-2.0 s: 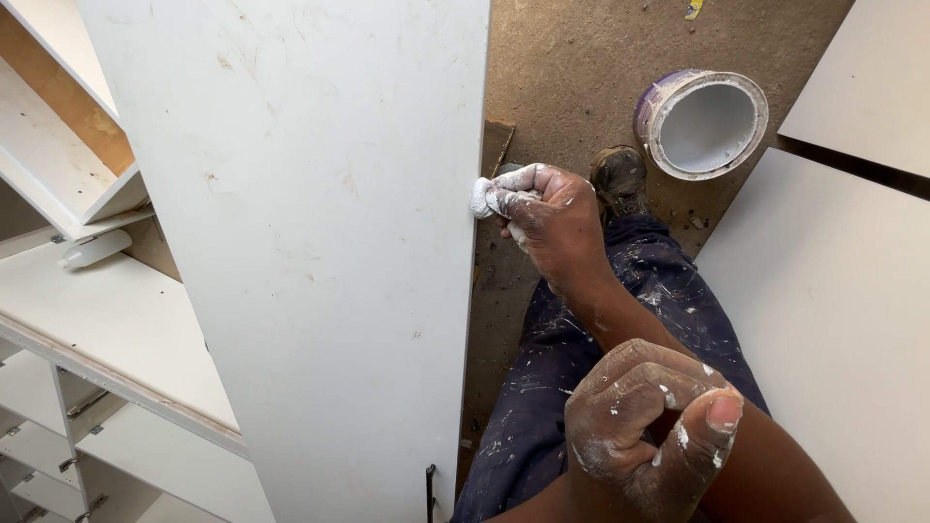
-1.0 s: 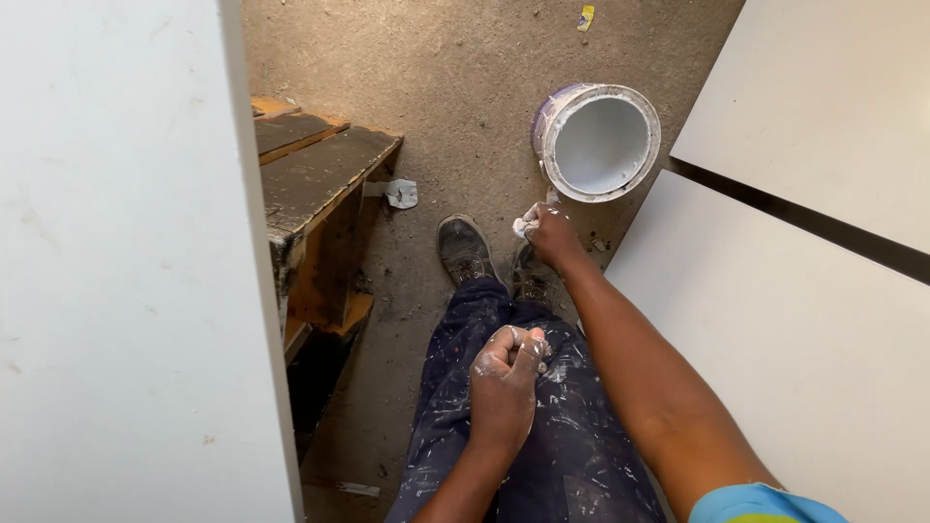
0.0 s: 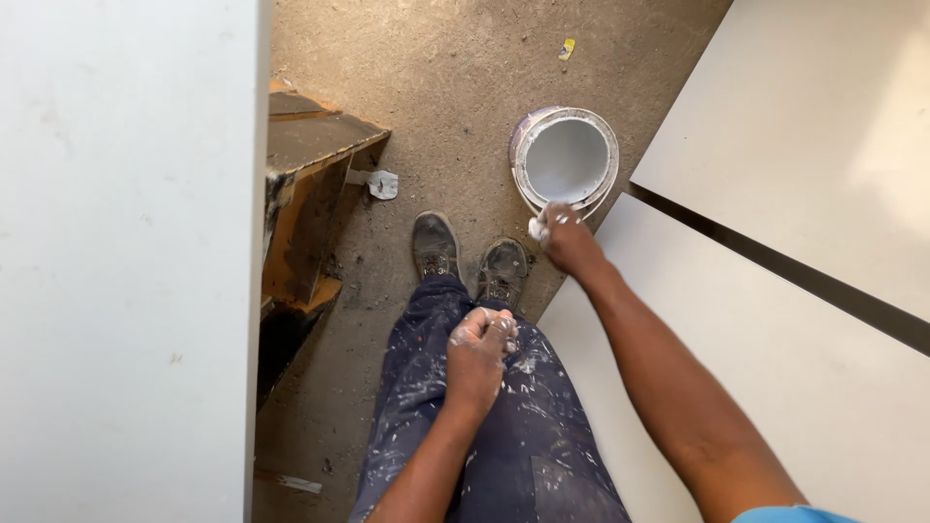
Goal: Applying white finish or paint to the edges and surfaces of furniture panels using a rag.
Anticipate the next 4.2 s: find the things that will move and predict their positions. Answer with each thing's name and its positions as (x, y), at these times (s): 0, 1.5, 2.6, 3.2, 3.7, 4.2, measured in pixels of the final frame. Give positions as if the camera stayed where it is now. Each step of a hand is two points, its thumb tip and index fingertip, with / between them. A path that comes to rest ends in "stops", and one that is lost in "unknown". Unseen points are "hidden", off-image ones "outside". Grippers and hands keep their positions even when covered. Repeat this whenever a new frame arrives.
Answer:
paint-soaked white rag: (538, 228) (479, 419) (483, 338) (489, 318) (494, 303) (483, 303)
purple and white paint bucket: (564, 158) (475, 339) (498, 293) stops
left hand: (506, 319)/(514, 326) (366, 454)/(385, 428) (442, 423)/(452, 411) (470, 413)/(480, 403) (468, 403)/(475, 391) (466, 394)/(475, 388)
right hand: (549, 227)/(546, 222) (487, 436)/(495, 413) (484, 341)/(493, 337) (509, 266)/(515, 272) (507, 303)/(500, 302) (494, 302)/(491, 297)

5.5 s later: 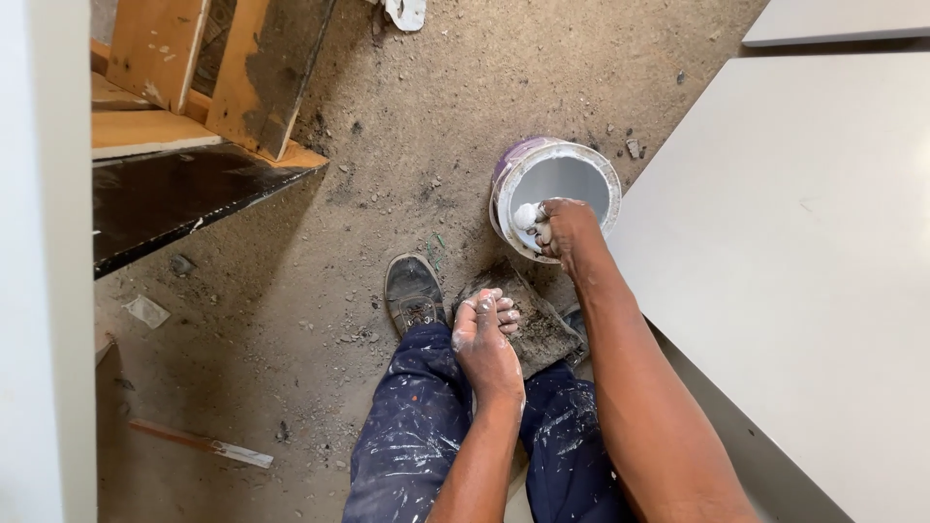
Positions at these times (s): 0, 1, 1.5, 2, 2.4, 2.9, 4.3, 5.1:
paint-soaked white rag: (526, 216) outside outside outside outside outside (92, 198) (462, 267)
left hand: (484, 294)/(499, 293) outside outside outside outside outside outside (458, 381)/(444, 361)
right hand: (544, 207)/(537, 215) outside outside outside outside outside (109, 211)/(121, 194) (468, 273)/(473, 266)

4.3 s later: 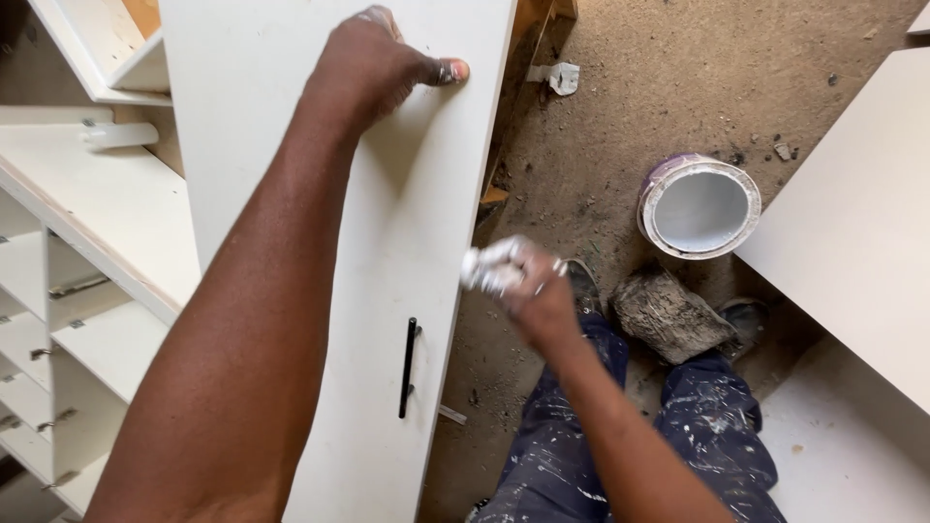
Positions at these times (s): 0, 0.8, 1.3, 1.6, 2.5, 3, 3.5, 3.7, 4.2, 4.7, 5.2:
paint-soaked white rag: (474, 267) (623, 285) (635, 271) (710, 281) (711, 435) (733, 418) (731, 425) (730, 427) (719, 411) (712, 395) (706, 381)
purple and white paint bucket: (699, 206) (699, 206) (707, 207) (703, 240) (718, 370) (719, 358) (718, 378) (720, 380) (712, 357) stops
left hand: (462, 67)/(398, 48) (643, 363)/(629, 351) (630, 372)/(620, 361) (638, 393)/(629, 383) (644, 500)/(639, 487) (649, 498)/(645, 486) (640, 486)/(638, 476) (641, 486)/(639, 477) (643, 484)/(642, 475) stops
right hand: (483, 273)/(482, 264) (629, 288)/(632, 283) (647, 283)/(649, 263) (715, 293)/(722, 287) (709, 450)/(716, 444) (732, 429)/(735, 428) (735, 435)/(739, 433) (733, 440)/(736, 436) (721, 426)/(725, 417) (717, 346)/(713, 344) (722, 329)/(717, 335)

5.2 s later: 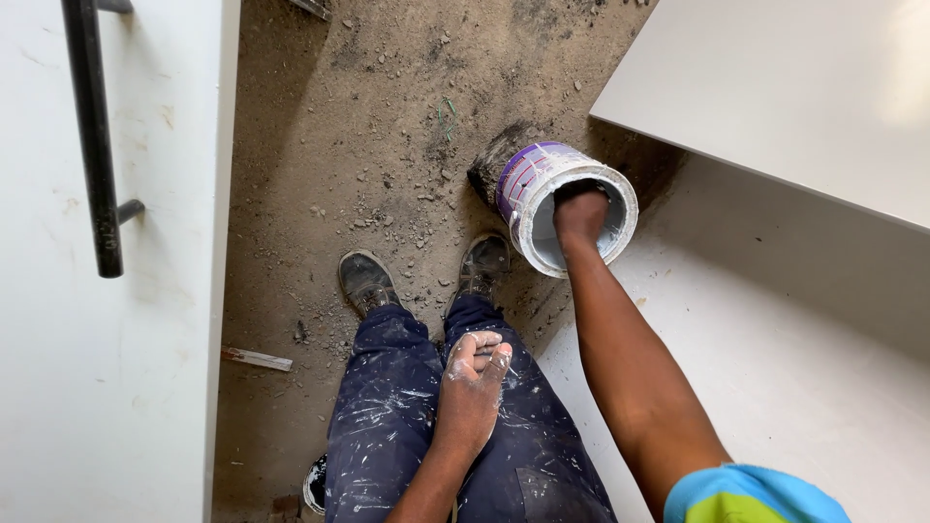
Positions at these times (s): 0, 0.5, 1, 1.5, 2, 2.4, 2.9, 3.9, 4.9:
paint-soaked white rag: (560, 237) (552, 230) (542, 242) (544, 244) (560, 235) (545, 240) (437, 201) outside outside
left hand: (505, 351)/(500, 340) (507, 357)/(501, 346) (507, 358)/(502, 346) (503, 362)/(498, 348) (498, 367)/(493, 353) (488, 380)/(486, 365) (233, 332)/(256, 327) outside outside
right hand: (568, 192)/(563, 200) (568, 236)/(564, 229) (564, 229)/(553, 232) (554, 226)/(551, 238) (581, 227)/(574, 228) (563, 227)/(558, 236) (453, 218)/(453, 190) (256, 14)/outside outside

